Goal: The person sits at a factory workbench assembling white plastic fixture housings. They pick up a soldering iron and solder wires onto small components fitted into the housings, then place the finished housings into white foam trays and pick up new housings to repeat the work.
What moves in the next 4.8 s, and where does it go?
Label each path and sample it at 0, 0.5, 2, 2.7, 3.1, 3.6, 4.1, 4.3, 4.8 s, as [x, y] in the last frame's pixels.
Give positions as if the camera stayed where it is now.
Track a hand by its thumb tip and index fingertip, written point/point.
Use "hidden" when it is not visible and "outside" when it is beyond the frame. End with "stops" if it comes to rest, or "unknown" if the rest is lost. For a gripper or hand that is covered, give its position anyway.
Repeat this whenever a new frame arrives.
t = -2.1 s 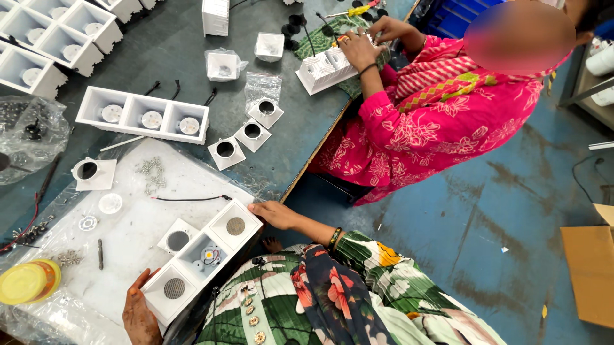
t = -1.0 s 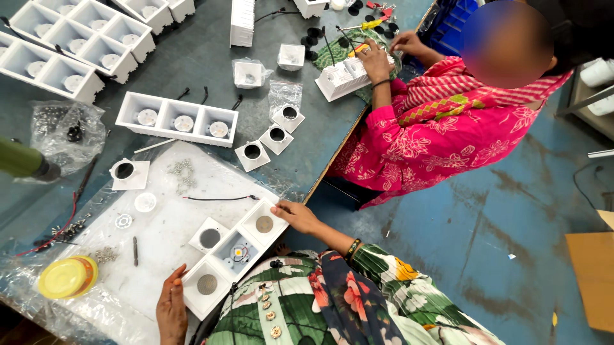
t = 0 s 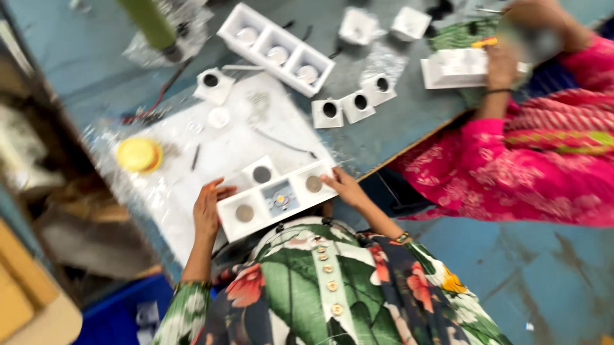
white three-cell housing with two mesh inserts and exposed centre LED: [279, 200] [290, 194] [287, 201] [368, 163] [367, 153] [368, 148] [373, 147] stops
left hand: [212, 183]/[223, 176] [220, 179]/[225, 174] [218, 182]/[221, 176] [307, 185]/[309, 180] [317, 167]/[318, 164] [323, 150]/[315, 148] [318, 156]/[310, 152] [317, 159]/[309, 153] [315, 164]/[311, 160]
right hand: [321, 176]/[324, 170] [334, 172]/[339, 168] [337, 179]/[339, 163] [410, 172]/[411, 169] [409, 161]/[410, 160] [408, 157]/[408, 153] [413, 154]/[408, 152] stops

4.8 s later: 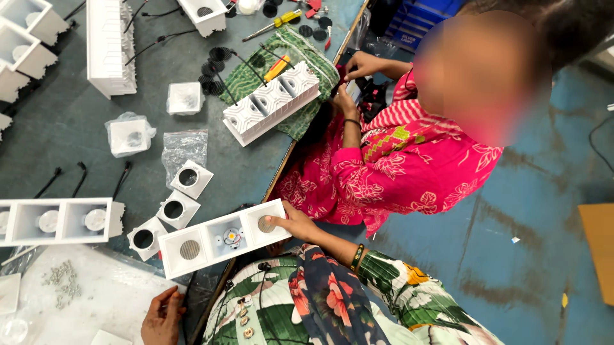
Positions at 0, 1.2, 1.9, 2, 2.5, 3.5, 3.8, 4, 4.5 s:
white three-cell housing with two mesh inserts and exposed centre LED: [226, 238] [230, 238] [241, 223] [242, 222] [243, 222] [248, 224] stops
left hand: [176, 290]/[175, 283] [175, 296]/[177, 290] [179, 277]/[180, 272] stops
right hand: [268, 219]/[272, 208] [274, 214]/[275, 207] [284, 200]/[281, 200] [284, 199]/[281, 200] [286, 198]/[282, 197] [293, 199]/[291, 197] stops

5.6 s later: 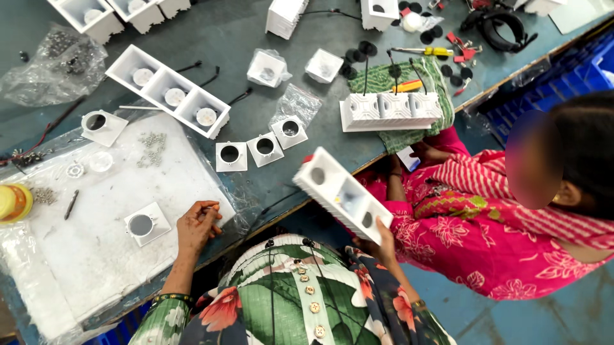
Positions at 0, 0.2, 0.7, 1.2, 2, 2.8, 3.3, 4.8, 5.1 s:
white three-cell housing with two mesh inserts and exposed centre LED: [342, 196] [362, 188] [363, 169] [354, 170] [348, 126] [329, 130] stops
white square reflector with round opening: [146, 224] [146, 224] [146, 224] [146, 224] [146, 224] [117, 221] [111, 224] [62, 231] [62, 231]
left hand: [214, 209]/[216, 205] [217, 206]/[219, 204] [221, 201]/[224, 200] [225, 196]/[228, 196] [229, 197]/[231, 196] [151, 230]/[134, 213] [147, 235]/[131, 212] [108, 242]/[67, 222] [165, 229]/[151, 210]
right hand: [379, 216]/[362, 218] [394, 214]/[375, 217] [378, 205]/[370, 204] [378, 201]/[374, 198] [380, 151]/[373, 155] [305, 274]/[295, 259] [216, 230]/[209, 219] [270, 168]/[274, 160] [260, 163]/[272, 135]

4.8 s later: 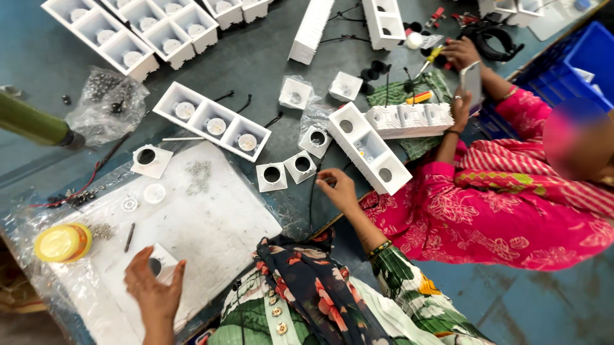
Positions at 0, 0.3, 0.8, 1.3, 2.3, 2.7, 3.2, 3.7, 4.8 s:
white square reflector with round opening: [272, 176] [272, 176] [280, 168] [292, 162] [215, 225] [209, 220] [203, 230] stops
white square reflector with round opening: [301, 167] [304, 164] [307, 158] [342, 149] [248, 203] [236, 202] [234, 208] stops
left hand: [185, 264]/[151, 249] [236, 246]/[223, 230] [287, 194]/[272, 173] [290, 177]/[290, 152] [226, 237]/[209, 218] [221, 229]/[202, 208] [177, 192]/[156, 176] [180, 182]/[156, 168] [244, 237]/[243, 227]
right hand: [317, 181]/[319, 173] [309, 178]/[318, 152] [304, 166]/[310, 143] [343, 154]/[346, 141] [260, 213]/[244, 191] [248, 210]/[233, 187] [274, 224]/[272, 221] [270, 221]/[269, 216] [262, 222]/[264, 221]

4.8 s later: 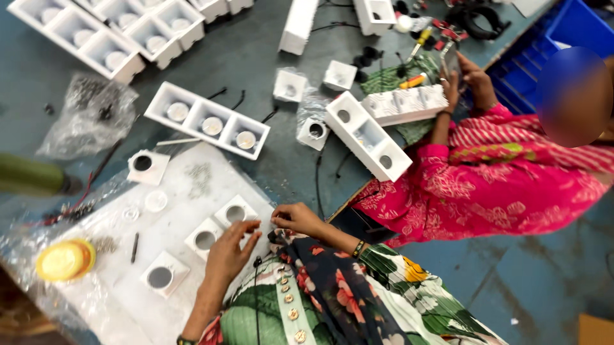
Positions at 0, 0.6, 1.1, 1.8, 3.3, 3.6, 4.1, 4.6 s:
black honeycomb mesh disc: hidden hidden hidden [378, 49] [279, 202] [283, 196] stops
left hand: [257, 235]/[255, 224] [278, 220]/[273, 211] [292, 205]/[287, 196] [289, 210]/[282, 201] [266, 190]/[275, 185] [269, 187]/[278, 182] stops
right hand: [272, 218]/[273, 217] [424, 54]/[427, 46] [406, 65]/[403, 57] [374, 49]/[379, 38] [408, 37]/[407, 33] [428, 56]/[426, 58] [422, 57]/[417, 60] [426, 59]/[425, 61]

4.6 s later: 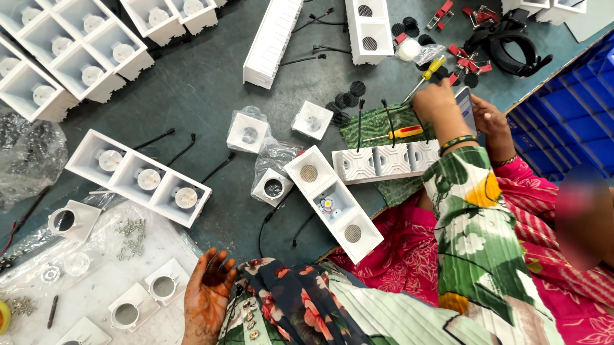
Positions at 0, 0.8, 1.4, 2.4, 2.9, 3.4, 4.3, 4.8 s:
black honeycomb mesh disc: [215, 271] [214, 269] [190, 318] [174, 316] [182, 305] [175, 311] [174, 305] [120, 305]
black honeycomb mesh disc: hidden [238, 243] [220, 305] hidden hidden [232, 291] [243, 295] [259, 286]
left hand: [201, 262]/[214, 253] [223, 265]/[226, 253] [205, 312]/[206, 308] [174, 318]/[182, 296] [169, 309]/[172, 302] [161, 315]/[165, 307] [162, 310]/[163, 305] [135, 296]/[133, 289]
right hand: [421, 103]/[421, 104] [248, 231]/[249, 227] [248, 274]/[238, 269] [241, 280]/[238, 278] [227, 271]/[228, 265] [253, 296]/[245, 286] [243, 282]/[241, 285] [254, 268]/[251, 277]

